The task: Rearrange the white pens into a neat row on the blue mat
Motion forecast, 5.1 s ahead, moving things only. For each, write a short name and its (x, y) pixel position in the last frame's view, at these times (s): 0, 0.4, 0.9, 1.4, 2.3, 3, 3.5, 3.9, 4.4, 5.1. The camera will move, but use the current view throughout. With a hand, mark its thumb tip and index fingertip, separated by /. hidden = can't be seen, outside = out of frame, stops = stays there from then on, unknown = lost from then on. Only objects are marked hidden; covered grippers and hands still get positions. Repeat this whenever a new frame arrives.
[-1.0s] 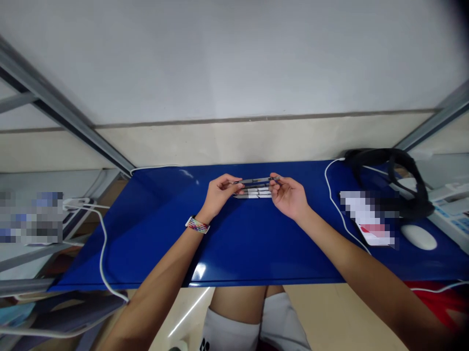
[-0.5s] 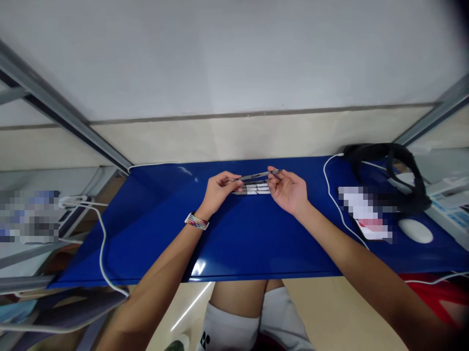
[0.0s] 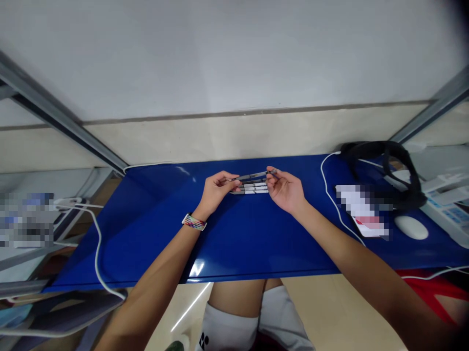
dark grey pen: (256, 175) (257, 176) (254, 175) (252, 174) (250, 182) stops
left hand: (242, 181)/(238, 178) (241, 181)/(238, 178) (240, 181)/(237, 178) (238, 178)/(238, 175) (235, 182)/(240, 181) (236, 186)/(239, 187) (234, 184)/(238, 186) (233, 180)/(237, 181) (231, 171)/(240, 170) (229, 171)/(238, 176)
right hand: (276, 171)/(270, 166) (278, 169)/(269, 168) (274, 171)/(268, 167) (265, 170)/(262, 168) (266, 178)/(259, 179) (267, 181)/(260, 182) (267, 180)/(260, 182) (270, 173)/(264, 174) (266, 172)/(258, 167) (260, 178)/(253, 175)

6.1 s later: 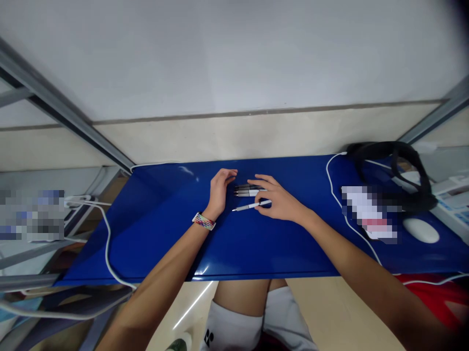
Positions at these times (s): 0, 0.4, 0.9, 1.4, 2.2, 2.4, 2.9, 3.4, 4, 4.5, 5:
white pen with grey grip: (252, 206) (257, 183) (259, 176) (254, 181) (254, 174) (256, 174) (256, 175) (256, 176) (256, 175) (258, 171) (260, 172)
left hand: (227, 171)/(234, 177) (248, 182)/(248, 183) (242, 178)/(242, 180) (236, 176)/(237, 178) (241, 179)/(236, 173) (235, 171)/(235, 185) (238, 177)/(231, 170) (241, 181)/(237, 175) (241, 181)/(236, 175) (234, 175)/(232, 171) (230, 171)/(230, 177)
right hand: (257, 206)/(257, 208) (263, 185)/(263, 185) (269, 175)/(268, 173) (263, 182)/(263, 179) (269, 176)/(268, 174) (270, 175)/(269, 173) (270, 175)/(270, 173) (270, 175)/(270, 173) (270, 175)/(269, 172) (276, 172)/(275, 169) (278, 172)/(277, 168)

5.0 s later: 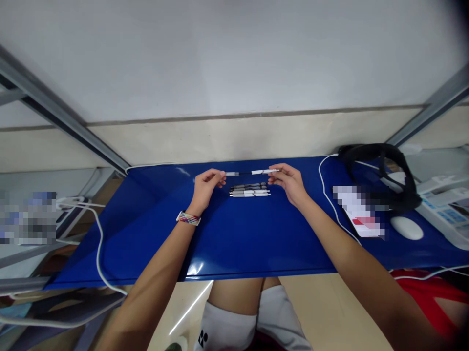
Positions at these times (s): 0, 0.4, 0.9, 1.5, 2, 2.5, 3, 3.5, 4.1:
left hand: (224, 172)/(224, 177) (220, 168)/(220, 179) (219, 168)/(220, 179) (218, 167)/(219, 177) (233, 176)/(230, 184) (230, 172)/(224, 195) (232, 174)/(228, 180) (232, 178)/(230, 170) (234, 182)/(230, 169)
right hand: (271, 172)/(271, 169) (275, 172)/(274, 167) (276, 169)/(275, 166) (276, 170)/(276, 166) (266, 177)/(265, 173) (262, 180)/(261, 176) stops

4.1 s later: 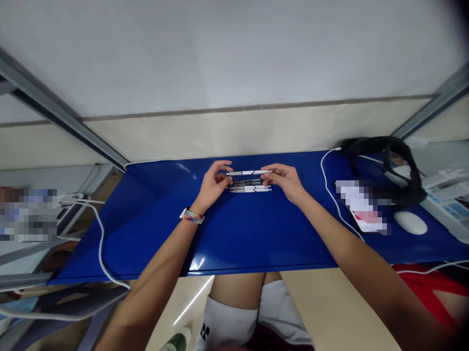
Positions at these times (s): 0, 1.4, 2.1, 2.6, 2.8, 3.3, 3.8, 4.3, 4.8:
left hand: (235, 178)/(231, 164) (238, 178)/(236, 175) (239, 178)/(235, 174) (239, 176)/(234, 173) (238, 174)/(233, 172) stops
right hand: (264, 174)/(262, 170) (265, 174)/(264, 171) (272, 165)/(263, 165) (273, 164)/(265, 165) (275, 164)/(264, 164) (274, 166)/(269, 162) stops

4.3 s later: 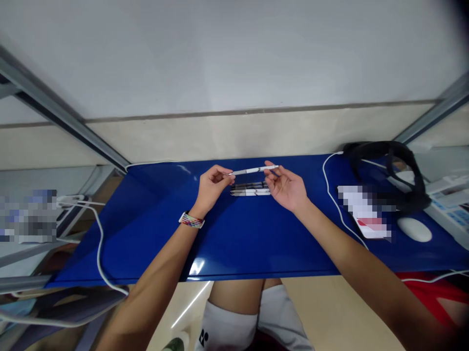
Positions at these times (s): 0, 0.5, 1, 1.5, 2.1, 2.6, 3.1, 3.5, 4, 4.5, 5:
white pen with grey grip: (254, 170) (253, 172) (254, 171) (253, 169) (251, 178) (250, 182) stops
left hand: (236, 176)/(231, 175) (237, 176)/(231, 175) (238, 177)/(232, 176) (236, 176)/(231, 175) (233, 180)/(235, 179) (230, 183)/(235, 183) (229, 177)/(231, 176) (221, 167)/(231, 166) (225, 166)/(237, 168) (224, 167)/(238, 169) (229, 168)/(238, 172)
right hand: (277, 167)/(269, 163) (275, 168)/(271, 165) (277, 168)/(272, 164) (272, 168)/(268, 163) (269, 178)/(263, 174) (270, 180)/(262, 179) (271, 180)/(263, 178) (270, 176)/(265, 167) (266, 176)/(261, 165) (266, 176)/(260, 167) (256, 194)/(252, 197)

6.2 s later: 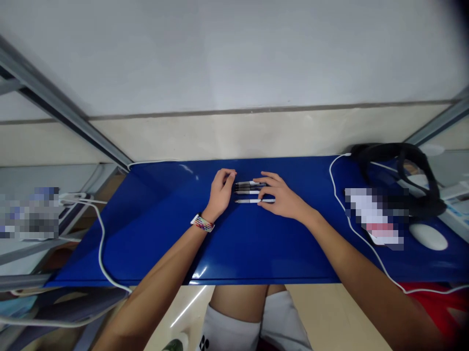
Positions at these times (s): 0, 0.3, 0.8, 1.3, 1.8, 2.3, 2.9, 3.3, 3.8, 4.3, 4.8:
white pen with grey grip: (255, 201) (255, 188) (256, 177) (253, 178) (252, 179) (252, 176) (252, 176) (252, 177) (252, 177) (253, 174) (255, 170)
left hand: (235, 171)/(237, 175) (233, 172)/(238, 168) (244, 181)/(245, 180) (241, 178)/(241, 180) (237, 174)/(235, 189) (241, 181)/(237, 177) (242, 182)/(235, 175) (239, 179)/(235, 181) (232, 170)/(231, 191) (238, 176)/(234, 177) (230, 168)/(228, 174)
right hand: (259, 203)/(259, 204) (260, 190)/(258, 189) (267, 177)/(266, 175) (267, 178)/(267, 176) (264, 181)/(265, 178) (267, 177)/(268, 175) (267, 177)/(267, 175) (266, 177)/(266, 175) (266, 178)/(266, 176) (268, 175)/(268, 173) (274, 173)/(276, 169)

